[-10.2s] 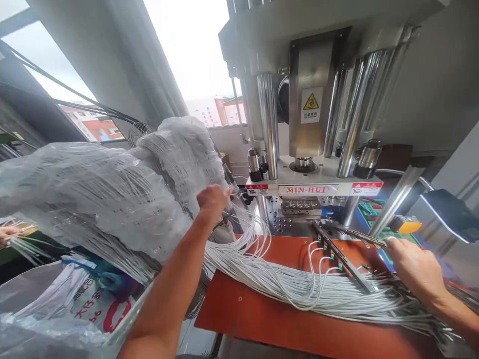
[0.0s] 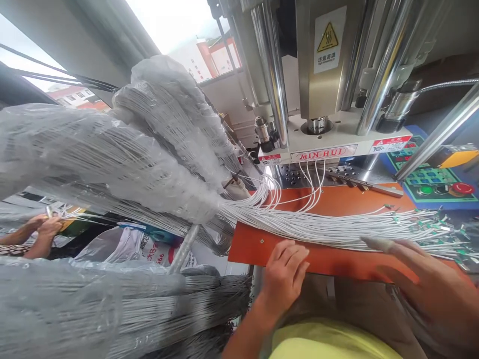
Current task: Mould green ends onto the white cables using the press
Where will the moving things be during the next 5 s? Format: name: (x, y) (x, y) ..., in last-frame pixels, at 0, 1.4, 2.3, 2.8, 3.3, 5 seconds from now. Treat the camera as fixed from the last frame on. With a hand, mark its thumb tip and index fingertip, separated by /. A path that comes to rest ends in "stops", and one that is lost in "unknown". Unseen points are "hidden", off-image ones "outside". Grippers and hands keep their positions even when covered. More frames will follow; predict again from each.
long metal fixture bar: (362, 184) (362, 184) (362, 184) (362, 184) (362, 184) (349, 182)
small bunch of white cables: hidden hidden hidden (296, 244) (335, 261) (328, 227)
left hand: (303, 267)/(308, 253) (301, 234)/(296, 235) (284, 218)/(287, 219) (297, 247)/(294, 250) (375, 247)/(362, 249) (352, 199)/(347, 200)
right hand: (370, 264)/(359, 241) (329, 232)/(318, 224) (332, 234)/(323, 222) (401, 215)/(402, 225) (367, 230)/(349, 212) (370, 189)/(361, 184)

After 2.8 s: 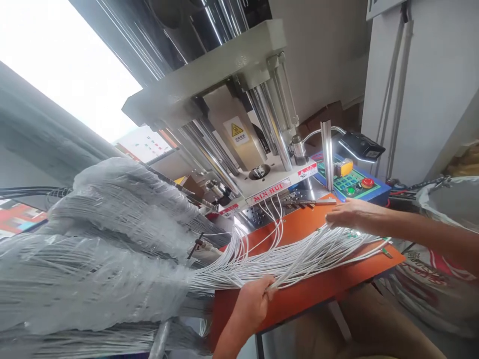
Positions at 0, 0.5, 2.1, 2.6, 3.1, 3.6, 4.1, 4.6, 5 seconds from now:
long metal fixture bar: (314, 203) (314, 203) (301, 203) (303, 216) stops
small bunch of white cables: (275, 285) (303, 286) (292, 254) (294, 260) (296, 258) (299, 256) (294, 254) (292, 250) (290, 250)
left hand: (277, 288)/(276, 293) (321, 257)/(321, 262) (299, 221)/(299, 222) (309, 227)/(305, 233) (310, 226)/(305, 230) (312, 224)/(304, 228) (304, 225)/(301, 226) stops
right hand: (330, 221)/(336, 228) (316, 244)/(299, 234) (316, 203)/(310, 202) (312, 224)/(310, 223) (313, 223)/(311, 222) (314, 227)/(309, 222) (308, 230)/(311, 224) stops

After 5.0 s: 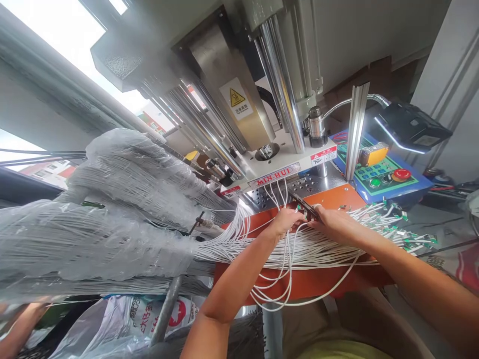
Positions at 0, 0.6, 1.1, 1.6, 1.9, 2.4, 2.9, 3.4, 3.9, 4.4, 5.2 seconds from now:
small bunch of white cables: (289, 242) (290, 241) (294, 240) (292, 236) (291, 235) (290, 236) (291, 237) (291, 231) stops
left hand: (305, 219)/(306, 221) (305, 210)/(301, 214) (307, 209)/(304, 219) (298, 205)/(301, 203) (294, 204)/(297, 202) (299, 210)/(301, 210) (300, 209)/(302, 210) (294, 202)/(296, 202) (287, 198)/(288, 195) (295, 201)/(298, 201) (297, 202)/(300, 202)

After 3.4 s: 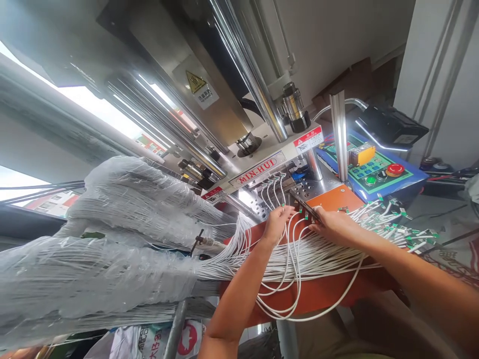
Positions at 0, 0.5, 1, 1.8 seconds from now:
left hand: (293, 208)/(296, 209) (285, 205)/(286, 202) (294, 208)/(297, 207) (296, 208)/(299, 208)

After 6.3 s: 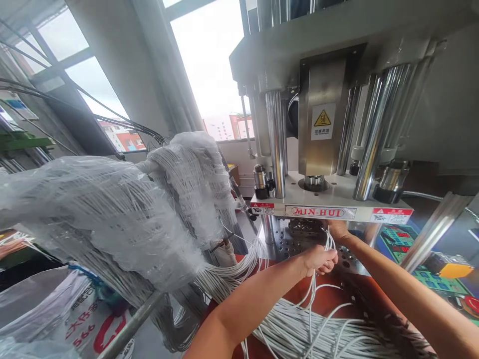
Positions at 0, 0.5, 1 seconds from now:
long metal fixture bar: hidden (353, 257) (375, 270)
small bunch of white cables: (326, 254) (243, 231) (264, 242)
left hand: (343, 250)/(336, 262) (244, 203)/(241, 211) (307, 264)/(310, 258)

